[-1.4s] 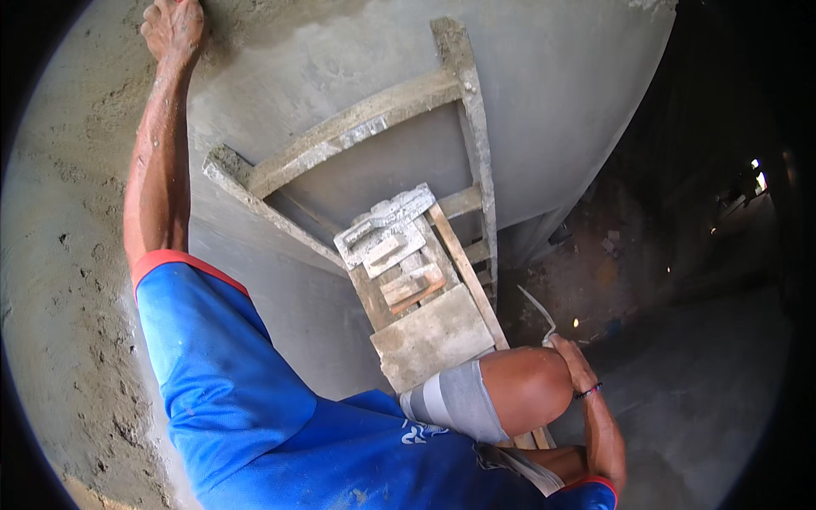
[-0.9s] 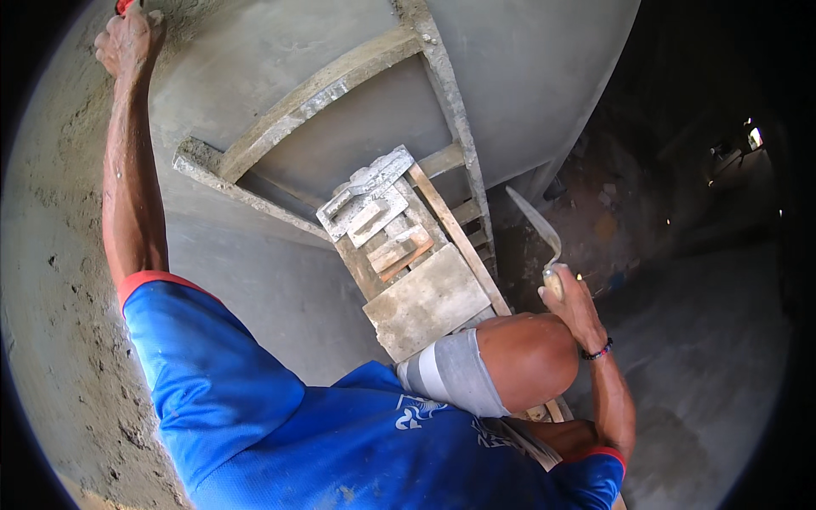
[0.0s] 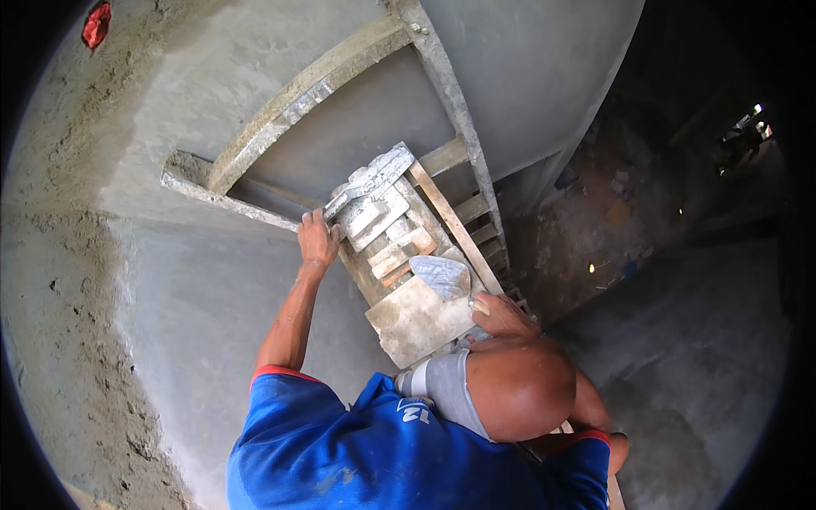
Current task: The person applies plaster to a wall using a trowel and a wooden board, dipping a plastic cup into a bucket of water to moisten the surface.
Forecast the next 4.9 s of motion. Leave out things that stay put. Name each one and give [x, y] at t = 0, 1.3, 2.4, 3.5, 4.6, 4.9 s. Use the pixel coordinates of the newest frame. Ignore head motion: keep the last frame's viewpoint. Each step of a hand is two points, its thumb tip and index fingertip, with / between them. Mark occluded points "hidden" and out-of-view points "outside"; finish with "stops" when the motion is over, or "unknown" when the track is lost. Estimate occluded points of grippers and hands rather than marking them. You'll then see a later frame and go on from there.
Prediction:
pointed trowel with wooden handle: [445, 279] [418, 274] [421, 264] [410, 302] hidden hidden
flat steel finishing trowel: [369, 184] [416, 198] [409, 185] [365, 177] [386, 183] [386, 183]
left hand: [336, 227]/[325, 213] [389, 221]/[401, 215] [393, 201]/[402, 192] [339, 190]/[335, 172] [488, 249]/[516, 237] [491, 297]/[501, 283]
right hand: [474, 315]/[477, 295] [472, 305]/[469, 288] [474, 303]/[486, 294] [438, 305]/[437, 299] [547, 490]/[556, 484] [553, 456]/[565, 452]

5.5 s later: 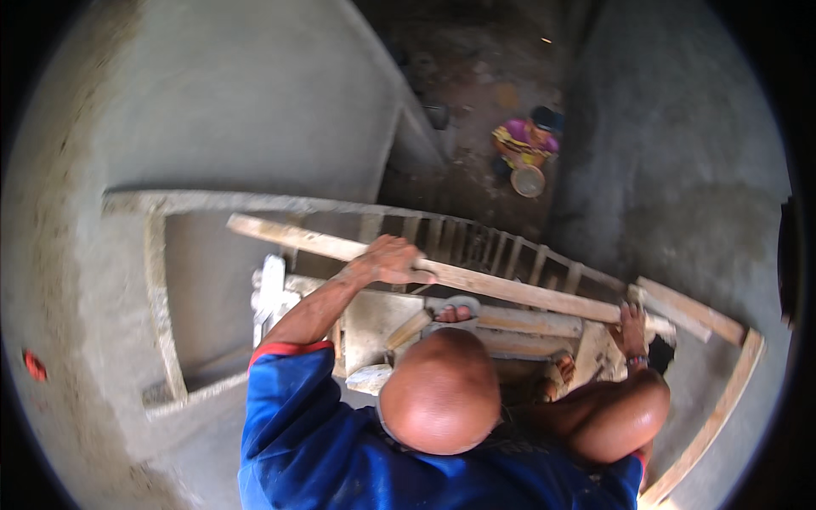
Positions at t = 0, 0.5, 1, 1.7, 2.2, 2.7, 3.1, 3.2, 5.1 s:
long wooden plank: [459, 278] [418, 290] [451, 216] [503, 280] [501, 271] [515, 275] [525, 237] [529, 233] [465, 192]
orange plastic bucket of mortar: [528, 181] [528, 181] [528, 181] [528, 181] [528, 181] [528, 181] [528, 181] [528, 181] [445, 237]
left hand: [431, 282]/[414, 267] [456, 319]/[442, 302] [437, 214]/[434, 202] [504, 277]/[518, 241] [555, 288]/[570, 268] [551, 288]/[575, 262] [533, 303]/[542, 269] [530, 302]/[538, 268] [592, 186]/[569, 142]
right hand: [615, 328]/[626, 301] [652, 308]/[652, 307] [627, 320]/[632, 306] [584, 320]/[589, 316] [646, 369]/[653, 314] [650, 334]/[660, 306] [617, 269]/[625, 256] [614, 262]/[622, 249] unknown

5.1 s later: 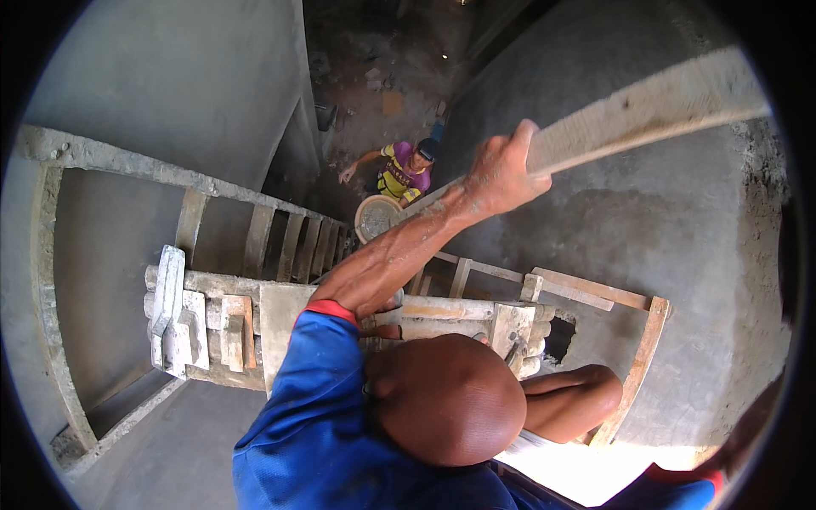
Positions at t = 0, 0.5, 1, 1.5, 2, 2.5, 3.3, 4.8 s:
long wooden plank: [555, 149] [671, 174] [640, 187] [723, 277] [696, 370] [652, 454] [610, 446] [705, 448]
orange plastic bucket of mortar: [379, 219] [390, 214] [396, 210] [459, 230] [534, 275] [581, 331] [562, 357] [562, 357]
left hand: [543, 175]/[531, 140] [752, 147]/[702, 46] [415, 186]/[396, 198] [512, 206]/[474, 227] [602, 294]/[568, 299] [621, 367]/[601, 366] [585, 390]/[574, 390] [535, 183]/[525, 180]

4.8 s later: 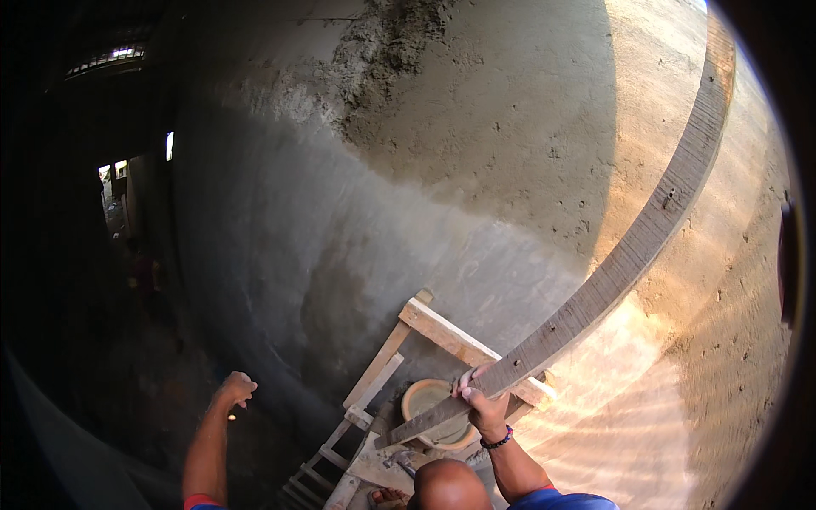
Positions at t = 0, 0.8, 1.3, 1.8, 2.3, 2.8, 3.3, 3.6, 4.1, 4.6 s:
long wooden plank: [599, 293] [558, 271] [563, 227] [547, 223] [519, 230] [509, 241] [517, 242] [510, 247] [504, 258] [501, 319]
left hand: [255, 386]/[251, 390] [191, 417]/[190, 411] [195, 407]/[189, 405] [194, 406]/[189, 401] [189, 407]/[185, 404] [190, 405]/[185, 399] [198, 402]/[194, 394] [191, 399]/[186, 393] [187, 419]/[188, 411] [201, 409]/[199, 411]
right hand: [464, 392]/[476, 374] [460, 365]/[466, 356] [464, 349]/[464, 347] [455, 346]/[453, 346] [442, 342]/[440, 341] [442, 343]/[445, 338] [444, 348]/[447, 345] [440, 347]/[445, 342] [442, 352]/[448, 342] [463, 349]/[461, 347]

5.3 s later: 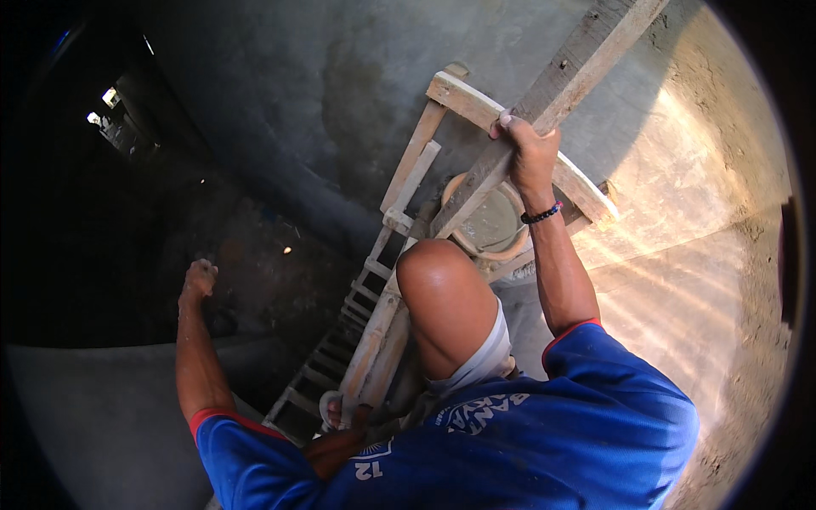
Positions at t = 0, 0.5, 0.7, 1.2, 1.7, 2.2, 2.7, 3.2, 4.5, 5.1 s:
long wooden plank: [551, 99] [539, 90] [539, 93] [542, 91] [532, 102] [580, 59] [581, 41] [566, 68] [538, 102] [544, 90]

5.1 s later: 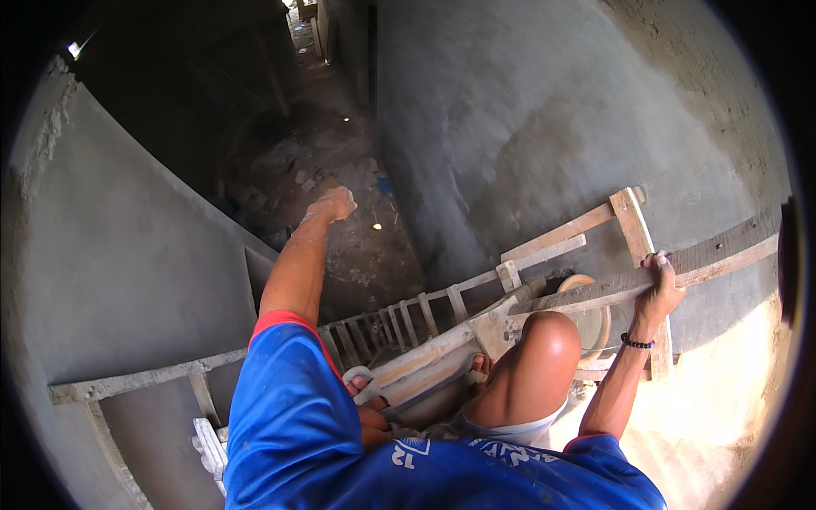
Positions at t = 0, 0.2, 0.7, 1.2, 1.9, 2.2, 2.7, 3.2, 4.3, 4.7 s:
long wooden plank: [695, 264] [693, 263] [692, 261] [700, 264] [676, 297] [679, 305] [684, 311] [682, 314] [712, 296] [717, 283]
metal claw hammer: hidden hidden hidden hidden [530, 336] [530, 336] [530, 336] [524, 368] [526, 349] [526, 349]
left hand: [352, 206]/[344, 209] [354, 208]/[347, 205] [356, 207]/[349, 200] [356, 204]/[350, 200] [400, 214]/[392, 218] [418, 218]/[411, 220] [475, 298]/[476, 296] [520, 363]/[518, 362] [492, 314]/[491, 311] [445, 237]/[442, 233]
right hand: [662, 258]/[663, 254] [662, 257]/[661, 253] [663, 257]/[662, 253] [665, 260]/[663, 257] [661, 288]/[670, 275] [664, 299]/[676, 283] [670, 305]/[681, 289] [668, 308]/[680, 295] [654, 287]/[664, 281] [652, 281]/[655, 277]

